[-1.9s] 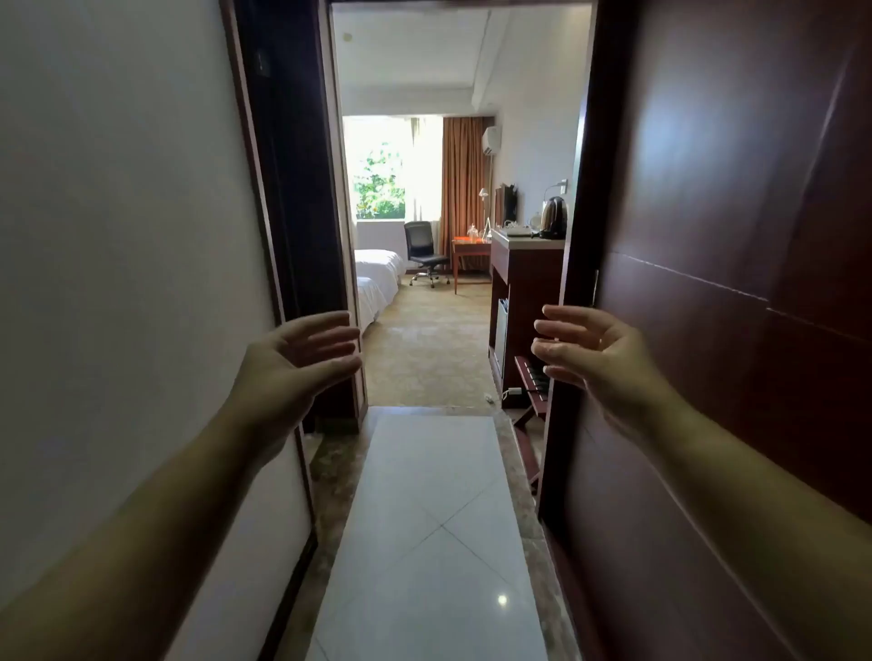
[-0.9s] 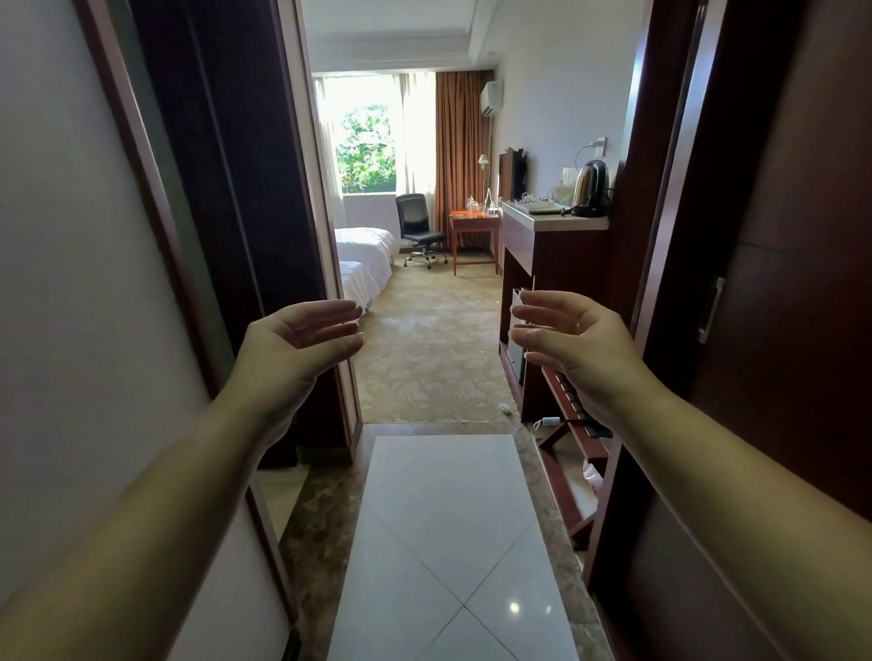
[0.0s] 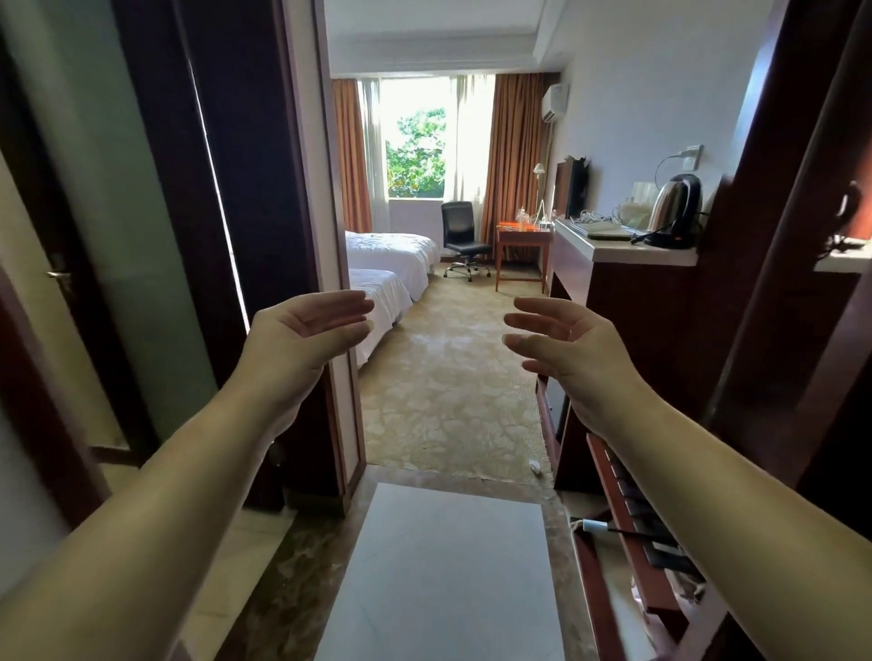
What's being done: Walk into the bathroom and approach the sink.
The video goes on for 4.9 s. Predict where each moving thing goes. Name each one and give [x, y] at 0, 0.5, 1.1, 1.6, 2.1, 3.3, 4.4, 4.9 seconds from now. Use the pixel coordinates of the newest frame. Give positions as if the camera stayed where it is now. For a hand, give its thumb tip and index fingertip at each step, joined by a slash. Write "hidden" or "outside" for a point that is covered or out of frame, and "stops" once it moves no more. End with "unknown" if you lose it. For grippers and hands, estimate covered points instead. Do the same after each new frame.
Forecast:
left hand: [366, 327]/[367, 290] [322, 295]/[309, 259] [216, 254]/[211, 236] [151, 270]/[139, 250] [111, 261]/[103, 242] outside outside outside
right hand: [502, 337]/[514, 297] [433, 303]/[440, 274] [305, 269]/[304, 249] [228, 267]/[223, 253] [177, 248]/[168, 236] outside outside outside

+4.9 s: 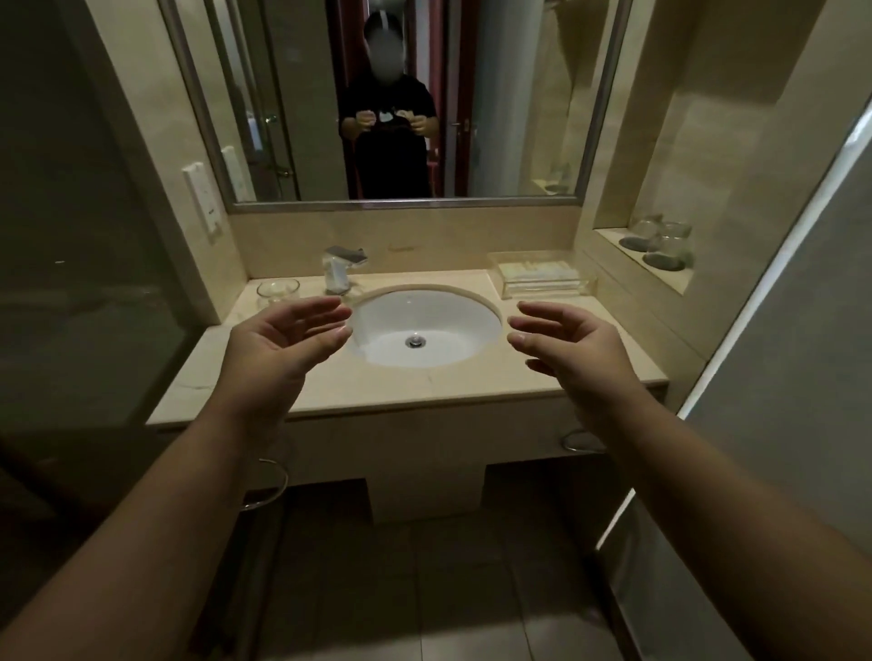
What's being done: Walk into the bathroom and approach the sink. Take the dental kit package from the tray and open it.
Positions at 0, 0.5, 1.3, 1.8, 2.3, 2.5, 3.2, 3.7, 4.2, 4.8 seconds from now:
left hand: [343, 330]/[339, 295] [378, 293]/[375, 272] [348, 258]/[346, 240] [275, 261]/[267, 246] [351, 254]/[351, 238] [405, 248]/[407, 233] [507, 256]/[512, 243] [527, 275]/[529, 273] [525, 294]/[524, 297] [528, 294]/[526, 293]
right hand: [508, 335]/[518, 302] [469, 281]/[473, 262] [421, 245]/[421, 231] [346, 249]/[342, 236] [416, 244]/[418, 230] [463, 247]/[468, 233] [568, 258]/[575, 247] [563, 271]/[566, 268] [564, 291]/[561, 293] [570, 291]/[568, 292]

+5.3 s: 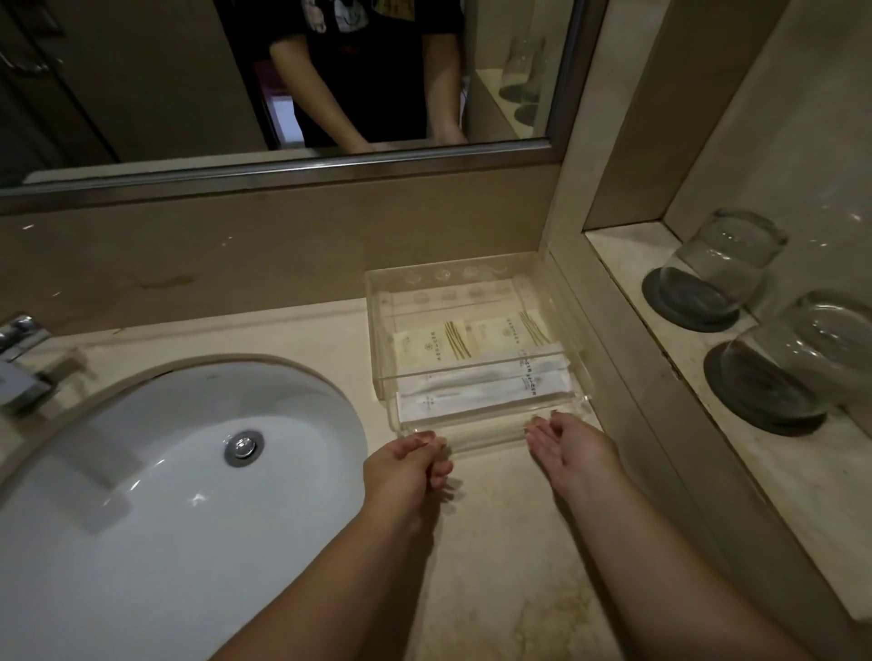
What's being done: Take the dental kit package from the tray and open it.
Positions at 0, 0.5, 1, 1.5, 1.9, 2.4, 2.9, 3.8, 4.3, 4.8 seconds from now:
clear plastic drawer tray: [481, 379] [485, 391] [487, 394] [491, 410] [492, 412] [477, 417] stops
white dental kit package: [481, 377] [481, 377] [481, 377] [481, 377] [481, 377] [495, 399] [490, 401] [309, 408] [314, 447] [308, 437]
left hand: [442, 444]/[441, 441] [445, 461]/[444, 458] [441, 467]/[444, 469] [448, 487]/[453, 497] [433, 496]/[434, 506] [409, 400]/[409, 390] [386, 405]/[394, 411] [313, 303]/[337, 316] [355, 392]/[365, 380] [331, 382]/[348, 375]
right hand: [545, 420]/[537, 415] [550, 437]/[539, 434] [553, 445]/[543, 441] [559, 461]/[551, 456] [567, 473]/[562, 477] [468, 416]/[457, 387] [489, 429]/[471, 412] [333, 315]/[320, 269] [297, 245]/[311, 255] [284, 246]/[303, 254]

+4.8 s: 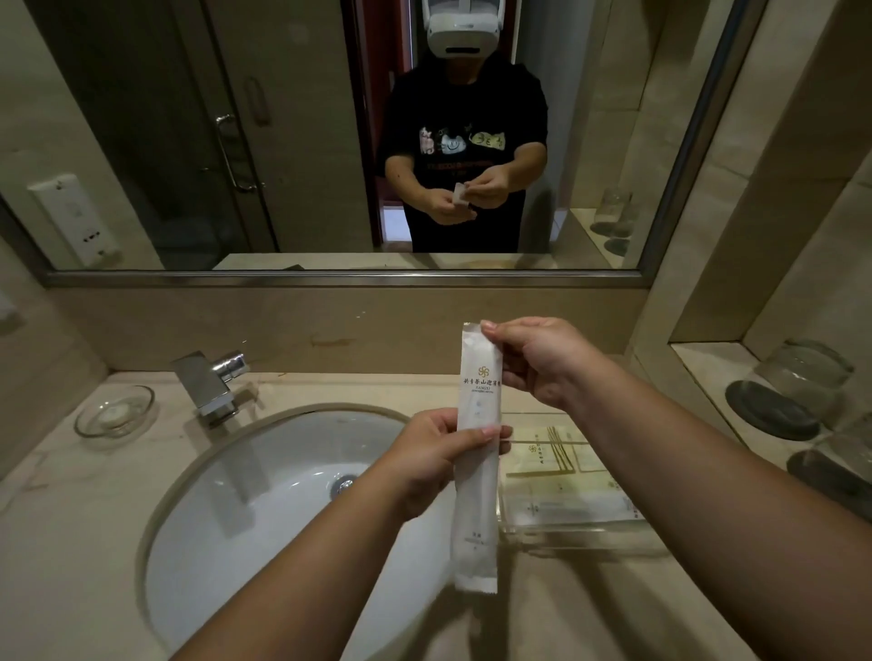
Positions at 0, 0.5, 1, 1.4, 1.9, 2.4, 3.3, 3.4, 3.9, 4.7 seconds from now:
white dental kit package: [478, 457] [476, 466] [494, 487] [476, 482] [479, 424] [500, 424] [480, 427] [471, 401] [504, 378] [538, 408]
left hand: [494, 422]/[504, 420] [480, 328]/[482, 345] [478, 338]/[480, 352] [477, 357]/[478, 356] [475, 316]/[483, 334] [489, 331]/[494, 329] [486, 335]/[488, 345] [471, 331]/[472, 341] [480, 334]/[483, 351] [527, 397]/[534, 414]
right hand: [474, 330]/[487, 336] [478, 345]/[485, 348] [480, 344]/[482, 347] [490, 355]/[491, 360] [490, 340]/[494, 343] [501, 326]/[494, 327] [507, 340]/[514, 355] [509, 340]/[510, 351] [557, 327]/[549, 339] [574, 377]/[547, 367]

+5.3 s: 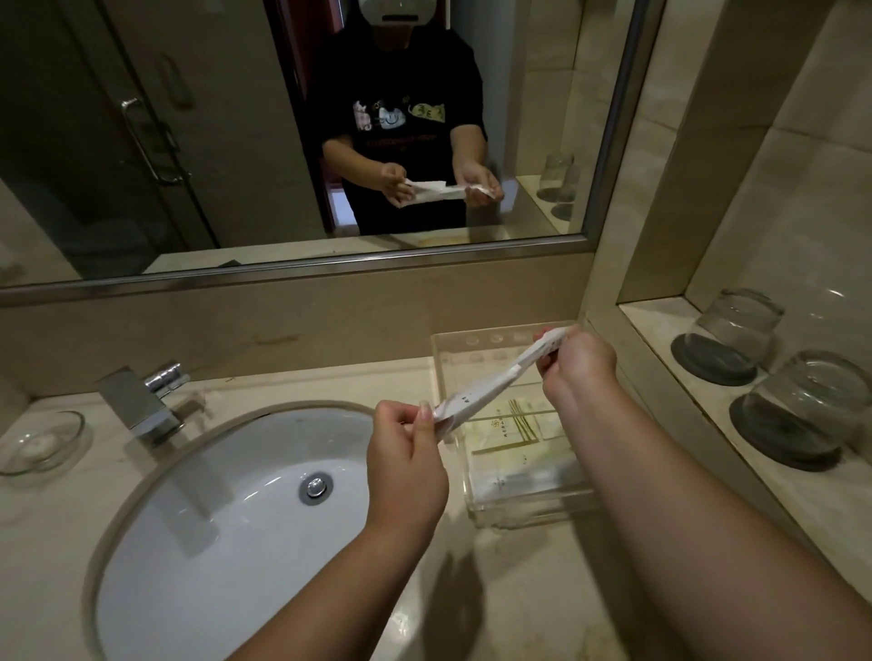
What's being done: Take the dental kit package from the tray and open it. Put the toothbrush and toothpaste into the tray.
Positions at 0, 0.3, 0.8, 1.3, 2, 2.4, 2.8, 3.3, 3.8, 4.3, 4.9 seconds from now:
white dental kit package: [470, 401] [486, 374] [493, 378] [456, 366] [485, 404] [486, 397] [465, 398] [464, 445] [460, 455] [458, 453] [470, 425]
white toothbrush: hidden hidden hidden [466, 334] [503, 360] [512, 338] [481, 324] [466, 367] [461, 375] [461, 376] [459, 369]
left hand: [421, 401]/[428, 420] [470, 380]/[446, 320] [494, 393]/[500, 420] [463, 355]/[481, 378] [500, 384]/[514, 406] [499, 394]/[511, 415] [477, 395]/[489, 412] [462, 447]/[472, 468] [459, 459]/[467, 480] [457, 459]/[466, 477] [485, 425]/[492, 441]
right hand: [567, 344]/[553, 331] [550, 294]/[532, 297] [551, 292]/[538, 299] [537, 357]/[529, 365] [492, 368]/[497, 377] [501, 337]/[503, 347] [466, 362]/[470, 345] [464, 374]/[467, 370] [459, 374]/[464, 378] [460, 372]/[467, 375] [470, 415]/[481, 416]

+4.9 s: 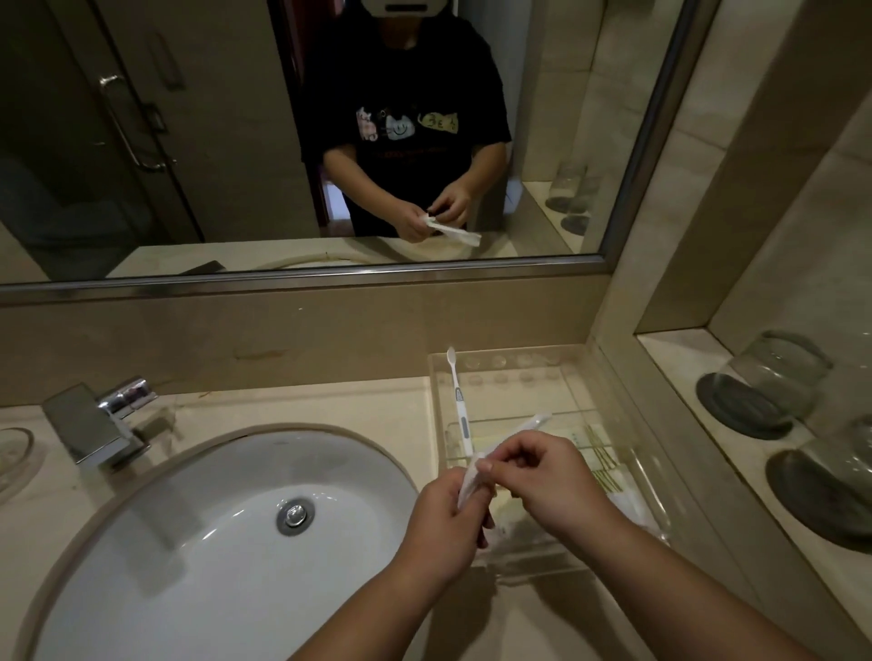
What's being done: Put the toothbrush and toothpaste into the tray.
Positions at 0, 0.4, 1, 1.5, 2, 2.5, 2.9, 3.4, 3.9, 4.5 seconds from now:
white dental kit package: [473, 476] [485, 502] [487, 496] [473, 503] [474, 490] [463, 478] [458, 477] [473, 467] [475, 453] [562, 570]
small white toothpaste tube: hidden [496, 483] [502, 407] [481, 429] stops
left hand: [490, 476]/[497, 496] [505, 497]/[514, 516] [490, 501]/[501, 528] [470, 509]/[471, 541] [475, 496]/[481, 526] [426, 509]/[414, 493] [423, 503]/[411, 459] [387, 486]/[385, 500] [395, 467]/[399, 476] [446, 558]/[446, 566]
right hand: [474, 467]/[487, 469] [486, 465]/[492, 475] [500, 410]/[511, 383] [476, 426]/[482, 422] [469, 409]/[476, 407] [531, 489]/[518, 468] [506, 422]/[510, 412] [616, 464]/[548, 436] [580, 436]/[580, 444] [662, 572]/[669, 579]

